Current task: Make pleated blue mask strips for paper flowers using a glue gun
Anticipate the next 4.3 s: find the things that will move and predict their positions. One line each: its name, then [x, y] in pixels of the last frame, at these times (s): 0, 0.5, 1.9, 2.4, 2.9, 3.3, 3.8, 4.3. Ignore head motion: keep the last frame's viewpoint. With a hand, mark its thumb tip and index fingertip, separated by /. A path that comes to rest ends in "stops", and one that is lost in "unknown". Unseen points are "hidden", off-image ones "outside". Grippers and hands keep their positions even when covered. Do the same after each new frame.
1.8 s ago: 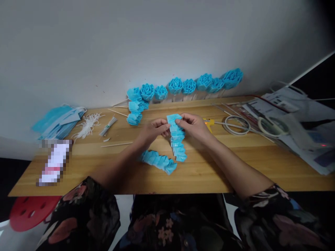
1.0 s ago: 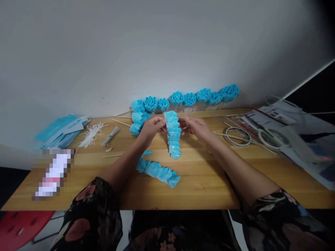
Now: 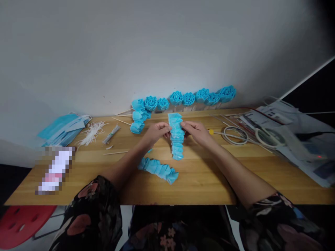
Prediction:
pleated blue mask strip: [177, 136] [175, 133] [174, 133] [173, 132] [173, 132] [172, 135] [168, 139] [171, 143]
left hand: [175, 127]/[169, 132] [172, 124]/[168, 129] [172, 124]/[167, 129] [170, 123]/[167, 128] [170, 123]/[166, 128] [170, 125]/[165, 129] [163, 129]/[160, 133] [158, 139]/[158, 138]
right hand: [180, 123]/[182, 133] [184, 119]/[177, 131] [187, 126]/[181, 124] [199, 124]/[195, 116] [192, 125]/[189, 122] [187, 126]/[186, 125] [184, 129]/[183, 128] [222, 145]/[216, 142]

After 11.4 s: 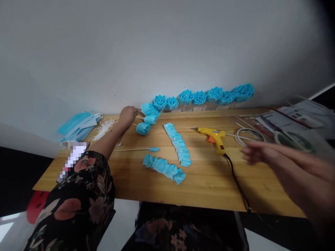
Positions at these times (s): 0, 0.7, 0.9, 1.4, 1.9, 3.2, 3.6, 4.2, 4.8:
left hand: [139, 112]/[140, 112] [137, 111]/[139, 111] [136, 110]/[139, 111] [135, 111]/[137, 111] [134, 111]/[137, 107] [138, 123]/[138, 125] [138, 123]/[140, 124] [143, 107]/[138, 99] [147, 107]/[144, 101]
right hand: [261, 147]/[246, 145] [156, 118]/[152, 115] [154, 118]/[150, 115] [155, 118]/[150, 115] [162, 113]/[160, 110] [220, 130]/[212, 127] [223, 132]/[216, 129] [234, 132]/[228, 129] [242, 135]/[235, 131]

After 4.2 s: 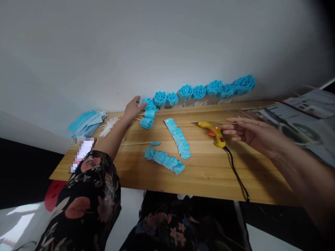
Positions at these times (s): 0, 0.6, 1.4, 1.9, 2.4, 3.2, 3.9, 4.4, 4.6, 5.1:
left hand: [145, 104]/[140, 97] [149, 104]/[146, 99] [136, 105]/[137, 102] [141, 130]/[144, 129] [140, 135]/[143, 135] [141, 140]/[141, 139] [146, 112]/[138, 99] [147, 103]/[143, 95] [148, 103]/[144, 95] [148, 114]/[147, 112]
right hand: [234, 124]/[228, 121] [242, 127]/[235, 124] [245, 131]/[240, 127] [233, 132]/[233, 139] [227, 131]/[231, 143] [238, 134]/[234, 130] [243, 134]/[238, 130] [242, 135]/[236, 132] stops

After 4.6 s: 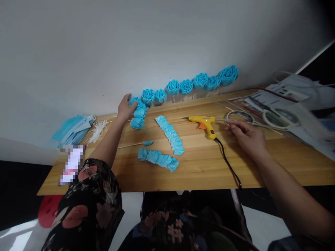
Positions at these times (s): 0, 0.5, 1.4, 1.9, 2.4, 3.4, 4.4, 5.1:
left hand: [136, 103]/[131, 95] [137, 114]/[136, 112] [138, 112]/[133, 110] [127, 99]/[126, 100] [128, 95]/[131, 103] [133, 96]/[138, 106] [132, 97]/[138, 104] [125, 100]/[129, 106]
right hand: [230, 126]/[224, 122] [229, 125]/[224, 122] [229, 126]/[224, 124] [229, 127]/[224, 123] [236, 122]/[230, 118] [147, 108]/[149, 111] [147, 109]/[148, 114] [171, 108]/[171, 110]

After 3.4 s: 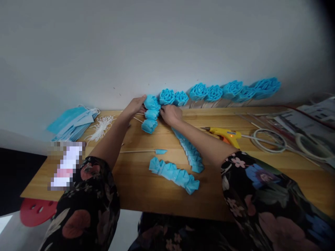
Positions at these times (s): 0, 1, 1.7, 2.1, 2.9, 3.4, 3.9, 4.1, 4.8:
left hand: [147, 94]/[150, 105] [146, 94]/[150, 103] [138, 97]/[140, 104] [136, 115]/[141, 110] [141, 114]/[143, 114] [134, 118]/[139, 116] [139, 120]/[140, 120] [138, 119]/[140, 119] [155, 110]/[159, 108]
right hand: [160, 109]/[161, 112] [161, 111]/[160, 116] [193, 115]/[190, 116] [252, 141]/[241, 140] [268, 158]/[257, 153] [267, 162]/[258, 158] [269, 162]/[261, 162] [268, 162]/[262, 163] [274, 161]/[261, 157]

